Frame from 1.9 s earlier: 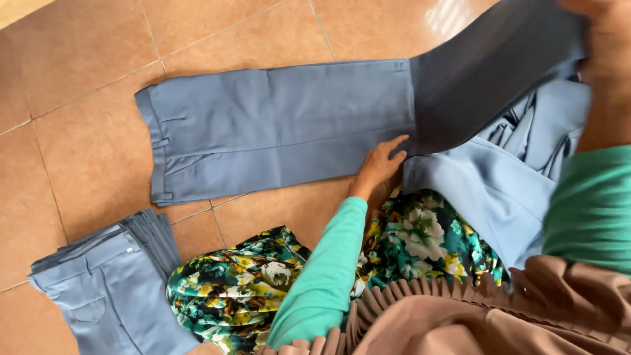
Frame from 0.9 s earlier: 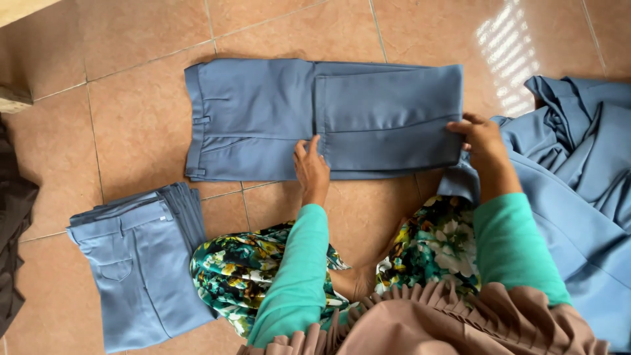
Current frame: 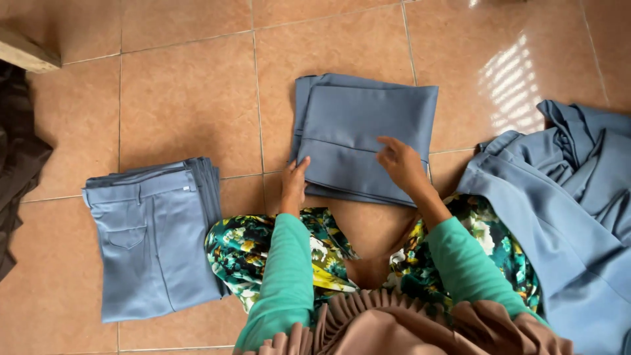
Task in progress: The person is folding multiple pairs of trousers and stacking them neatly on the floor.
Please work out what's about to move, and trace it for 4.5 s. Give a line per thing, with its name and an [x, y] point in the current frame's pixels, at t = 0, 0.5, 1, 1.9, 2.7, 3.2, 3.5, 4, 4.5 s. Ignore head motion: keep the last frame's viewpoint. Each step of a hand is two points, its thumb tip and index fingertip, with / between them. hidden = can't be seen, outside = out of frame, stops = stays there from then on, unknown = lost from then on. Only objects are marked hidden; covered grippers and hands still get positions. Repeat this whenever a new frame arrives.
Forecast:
blue-grey trousers: [365, 138] [357, 142] [339, 164] [338, 157] [332, 169] [108, 241] [158, 237] [138, 239] [138, 239]
left hand: [310, 154]/[300, 155] [309, 181]/[283, 168] [309, 204]/[308, 202] [339, 203]/[346, 211] [285, 187]/[279, 183] [121, 309]/[106, 306] [169, 296]/[150, 300] [145, 269]/[115, 279] [221, 170]/[190, 160]
right hand: [378, 156]/[378, 140] [370, 203]/[387, 168] [385, 216]/[378, 177] [371, 205]/[375, 193] [392, 125]/[403, 134] [171, 175]/[170, 150] [207, 188]/[215, 164] [198, 188]/[178, 160] [247, 165]/[239, 137]

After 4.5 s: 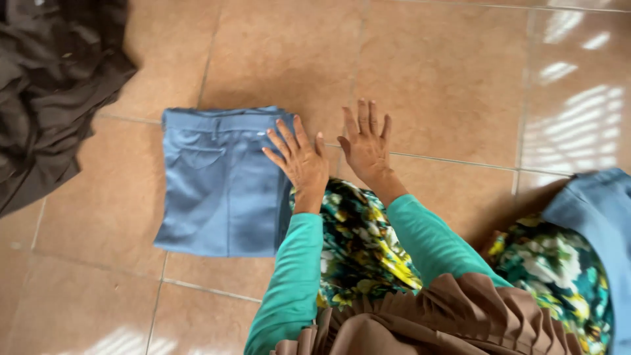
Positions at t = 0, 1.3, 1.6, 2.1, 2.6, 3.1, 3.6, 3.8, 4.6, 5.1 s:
blue-grey trousers: hidden outside outside outside outside outside outside outside [493, 148] [485, 142]
left hand: [318, 135]/[294, 117] outside outside [572, 205]/[580, 188] outside outside outside outside [301, 91]/[291, 91] [412, 123]/[412, 144]
right hand: [340, 137]/[346, 107] outside outside outside outside [613, 256]/outside [610, 287]/[610, 289] [598, 323]/[595, 325] [466, 158]/[463, 160] [435, 165]/[434, 168]

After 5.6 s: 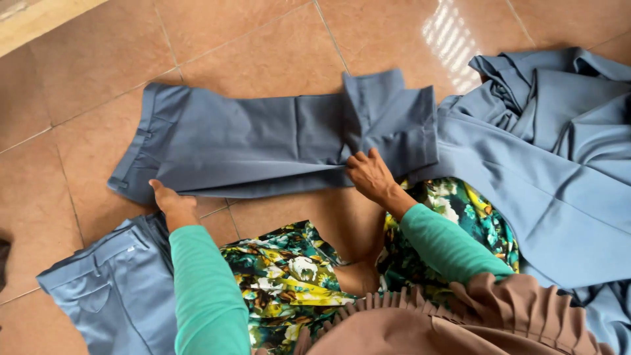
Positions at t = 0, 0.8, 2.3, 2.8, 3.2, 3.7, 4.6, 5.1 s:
blue-grey trousers: [291, 140] [284, 142] [331, 131] [282, 140] [278, 139] [324, 138] [314, 147] [283, 169]
left hand: [154, 180]/[167, 190] [295, 185]/[283, 167] [387, 182]/[390, 160] [278, 169]/[264, 174] [282, 184]/[266, 165] [326, 178]/[327, 163] [275, 203]/[252, 202] [252, 214]/[255, 210]
right hand: [356, 175]/[354, 176] [380, 104]/[387, 78] [427, 27]/[439, 9] [368, 113]/[376, 95] [385, 133]/[392, 118] [311, 115]/[321, 78] [340, 214]/[345, 171] [352, 213]/[327, 183]

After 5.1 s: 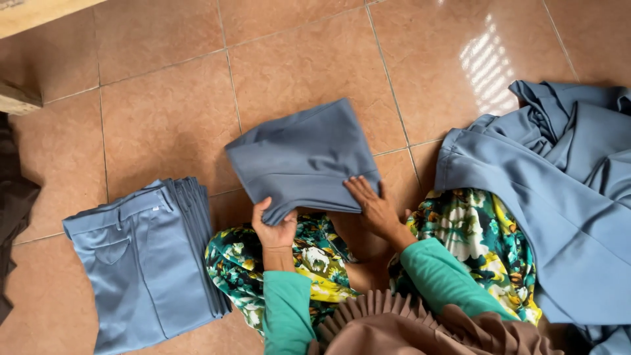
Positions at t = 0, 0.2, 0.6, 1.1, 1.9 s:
blue-grey trousers: [306, 160] [274, 144] [342, 138] [343, 148] [76, 248]
left hand: [270, 197]/[273, 194] [287, 152]/[285, 135] [328, 168]/[339, 177] [328, 182]/[313, 179] [79, 319]/[60, 313]
right hand: [363, 214]/[345, 181] [337, 208]/[334, 193] [361, 177]/[366, 187] [379, 158]/[379, 166] [123, 145]/[122, 126]

